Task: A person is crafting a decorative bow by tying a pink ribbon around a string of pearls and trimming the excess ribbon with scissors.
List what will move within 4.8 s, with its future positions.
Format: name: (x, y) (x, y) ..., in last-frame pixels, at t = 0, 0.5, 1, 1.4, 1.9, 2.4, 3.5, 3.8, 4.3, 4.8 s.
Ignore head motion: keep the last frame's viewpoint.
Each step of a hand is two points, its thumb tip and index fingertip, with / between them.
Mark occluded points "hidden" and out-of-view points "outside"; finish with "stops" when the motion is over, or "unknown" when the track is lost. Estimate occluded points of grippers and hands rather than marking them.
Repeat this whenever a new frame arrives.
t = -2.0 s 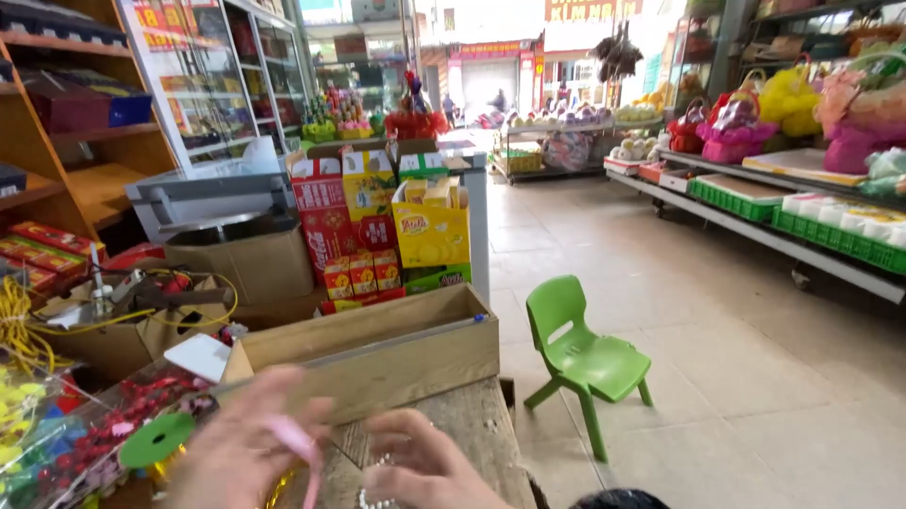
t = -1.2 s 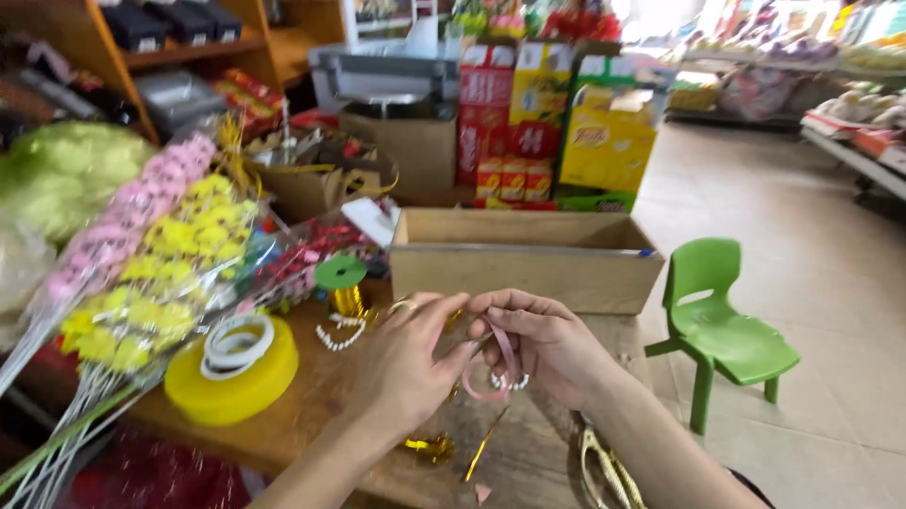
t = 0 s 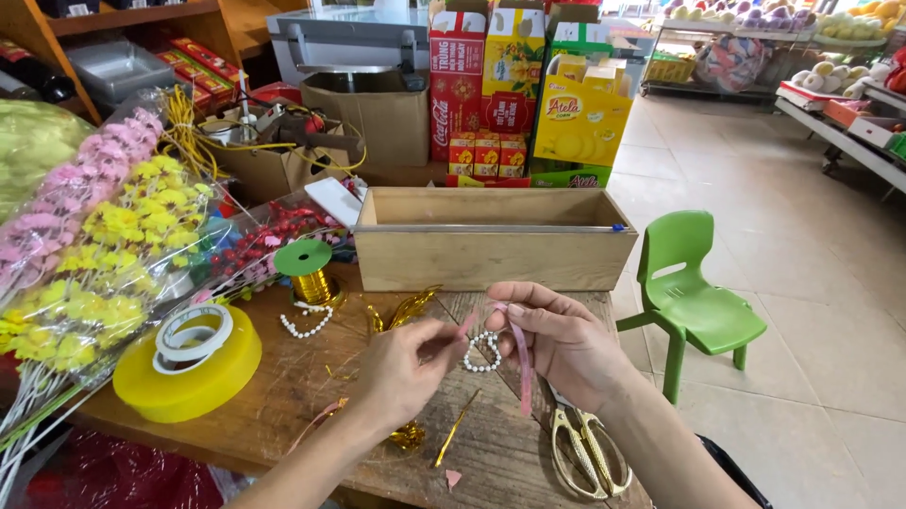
pink ribbon: (507, 314) (469, 307) (479, 295) (475, 328) (449, 372) (482, 325) (498, 347) (500, 341) (483, 385) outside
white pearl string: (306, 324) (306, 324) (306, 324) (306, 324) (306, 324) (306, 324) (306, 324) (319, 303) (324, 274) (428, 276)
bundle of gold twist ties: (406, 436) (406, 436) (406, 436) (406, 436) (400, 462) (409, 370) stops
single gold twist tie: (454, 430) (454, 430) (454, 430) (454, 430) (454, 430) (454, 430) (454, 430) (454, 430) (454, 430) (470, 405)
left hand: (470, 350)/(468, 337) (433, 333)/(441, 333) (456, 355)/(467, 347) (464, 369)/(477, 361) (382, 476)/(391, 443) (440, 312)/(443, 305) (328, 352)/(341, 345) (308, 331)/(311, 315) (304, 269)/(314, 269) (405, 241)/(408, 242)
right hand: (512, 314)/(492, 296) (506, 332)/(495, 329) (499, 323)/(497, 329) (472, 330)/(473, 336) (452, 357)/(453, 362) (483, 317)/(481, 322) (497, 336)/(493, 337) (503, 339)/(499, 338) (479, 373)/(477, 372) (447, 492)/(445, 488)

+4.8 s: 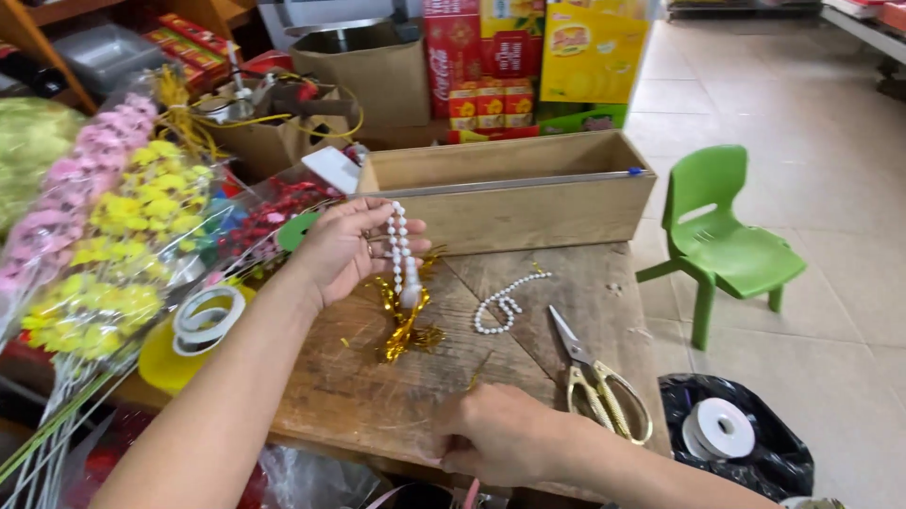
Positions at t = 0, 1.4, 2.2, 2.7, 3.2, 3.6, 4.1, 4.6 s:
pink ribbon: (471, 492) (385, 495) stops
white pearl string: (401, 247) (500, 280) (472, 291) (467, 294) (486, 300) (454, 283) (474, 291) (495, 300)
single gold twist tie: (478, 372) (460, 406) stops
left hand: (391, 209)/(394, 210) (511, 282)/(513, 287) (489, 303)/(491, 306) (466, 289)/(481, 296) (468, 278)/(485, 285) (419, 251)/(437, 253) (509, 316)/(508, 295) (512, 298)/(505, 304)
right hand: (453, 462)/(450, 458) (506, 282)/(505, 279) (517, 288)/(511, 287) (552, 264)/(545, 280) (481, 348)/(473, 332) (495, 322)/(477, 320) (488, 314)/(480, 298) (515, 308)/(509, 272)

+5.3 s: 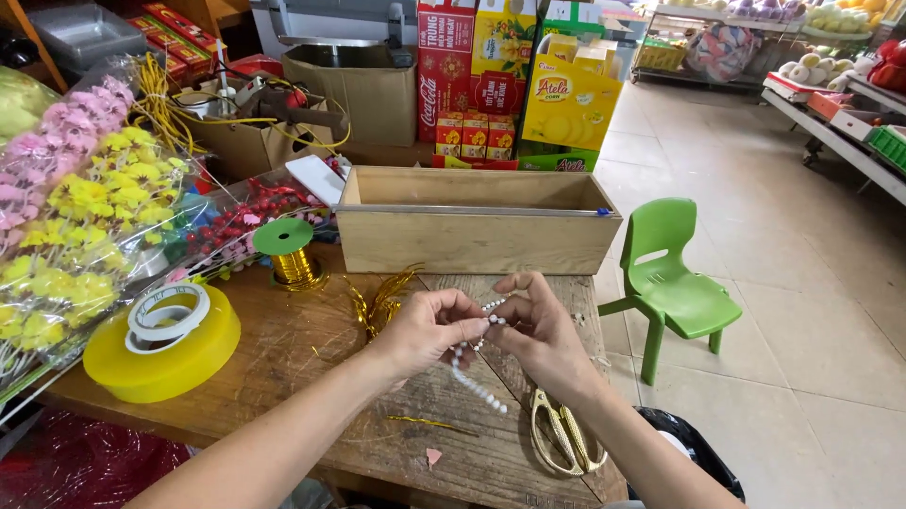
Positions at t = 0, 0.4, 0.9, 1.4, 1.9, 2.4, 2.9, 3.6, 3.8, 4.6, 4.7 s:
white pearl string: (464, 356) (484, 329) (446, 334) (470, 350) (457, 360) (443, 348) (453, 341) (455, 339) (449, 350) (426, 365) (429, 368)
left hand: (489, 327)/(483, 319) (491, 310)/(487, 306) (464, 318)/(467, 307) (477, 321)/(465, 309) (478, 332)/(468, 317) (472, 316)/(462, 311) (475, 313)/(470, 307) (475, 317)/(473, 319) (475, 320)/(471, 326) (472, 331)/(466, 337) (474, 333)/(467, 338)
right hand: (485, 336)/(493, 290) (493, 319)/(511, 284) (502, 307)/(493, 287) (486, 334)/(480, 325) (490, 338)/(484, 334) (482, 338)/(483, 326) (488, 326)/(481, 324) (494, 320)/(483, 318) (487, 323)/(480, 314) (488, 335)/(484, 330) (489, 336)/(484, 331)

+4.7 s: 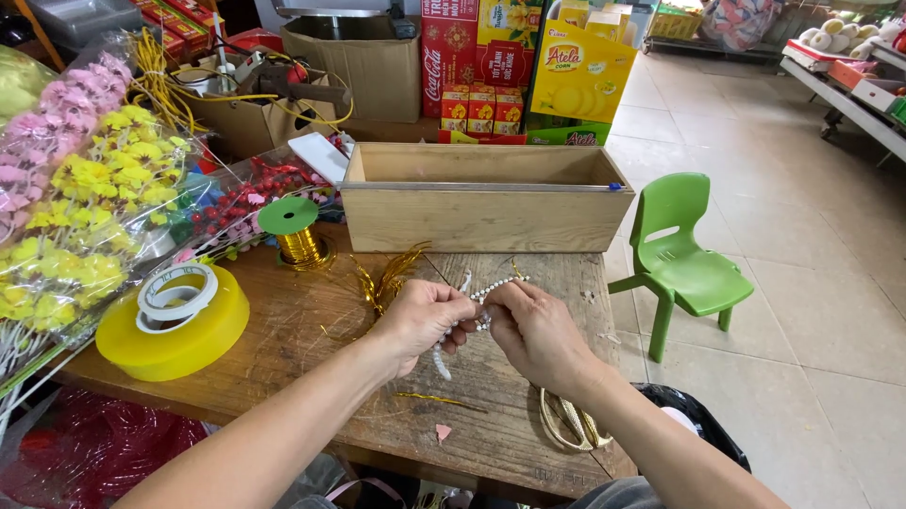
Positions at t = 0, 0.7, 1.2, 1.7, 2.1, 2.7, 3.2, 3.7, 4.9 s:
white pearl string: (442, 344) (446, 321) (495, 301) (493, 324) (491, 334) stops
left hand: (483, 311)/(475, 316) (475, 292)/(475, 294) (467, 319)/(471, 309) (430, 318)/(426, 309) (419, 365)/(418, 358) (422, 410)/(424, 383) (419, 405)/(420, 381) (418, 405)/(419, 379) (416, 398)/(416, 384)
right hand: (498, 314)/(493, 309) (485, 310)/(476, 298) (537, 286)/(536, 273) (528, 311)/(526, 299) (488, 356)/(479, 351) (502, 288)/(495, 296) (485, 302)/(499, 316) (484, 323)/(493, 328) (554, 278)/(554, 273)

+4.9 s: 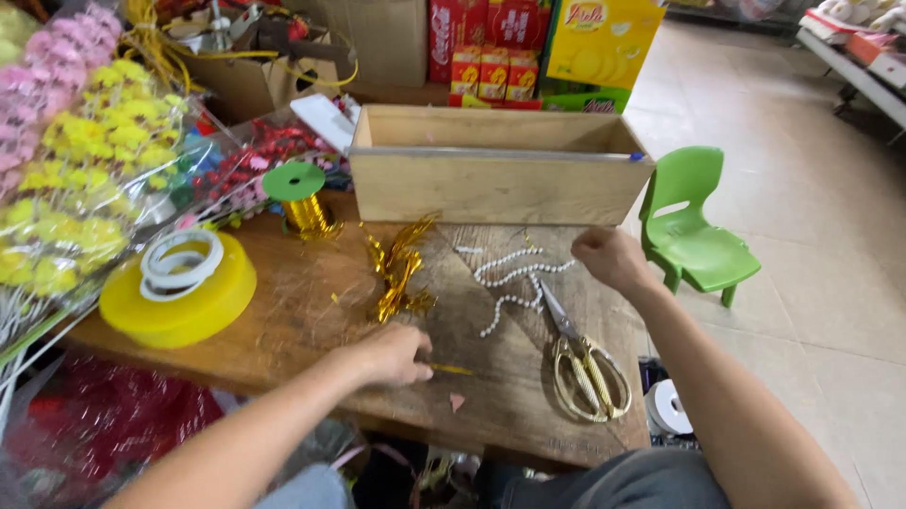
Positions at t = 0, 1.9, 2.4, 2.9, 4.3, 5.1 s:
pink ribbon: (361, 450) (460, 275) (586, 261) (517, 229) (552, 288) (524, 294)
white pearl string: (512, 270) (551, 261) stops
right hand: (570, 251)/(569, 246) (527, 281)/(507, 273) (567, 255)/(556, 254) (584, 262)/(580, 259) (558, 260)/(553, 260) (516, 287)/(512, 289)

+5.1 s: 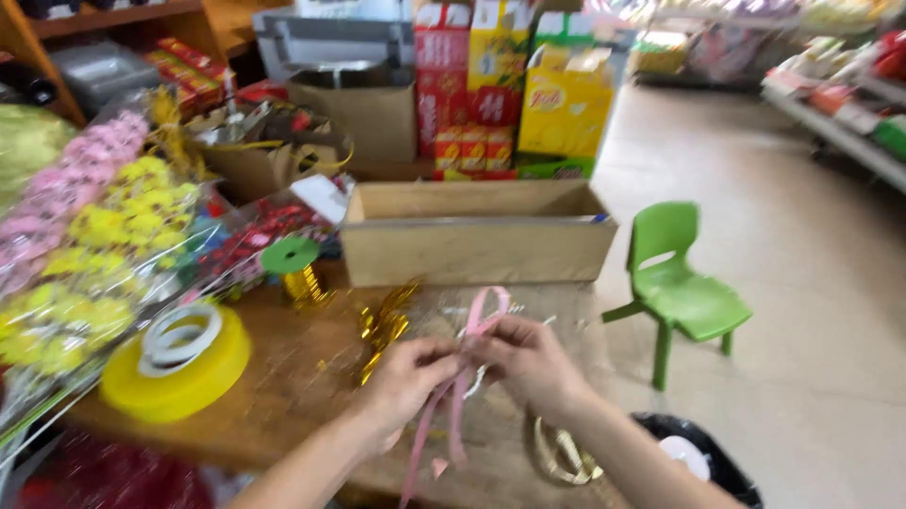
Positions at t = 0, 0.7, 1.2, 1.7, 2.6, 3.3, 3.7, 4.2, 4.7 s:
pink ribbon: (467, 353) (476, 323) (470, 332) (449, 337) (457, 336) (462, 340) (460, 353) (527, 308) (537, 314)
right hand: (469, 347)/(466, 349) (460, 345)/(460, 346) (484, 331)/(478, 339) (459, 343)/(455, 352) (469, 339)/(460, 343) (468, 345)/(468, 350) (463, 354)/(460, 349) (538, 291)/(535, 304) (539, 296)/(535, 307)

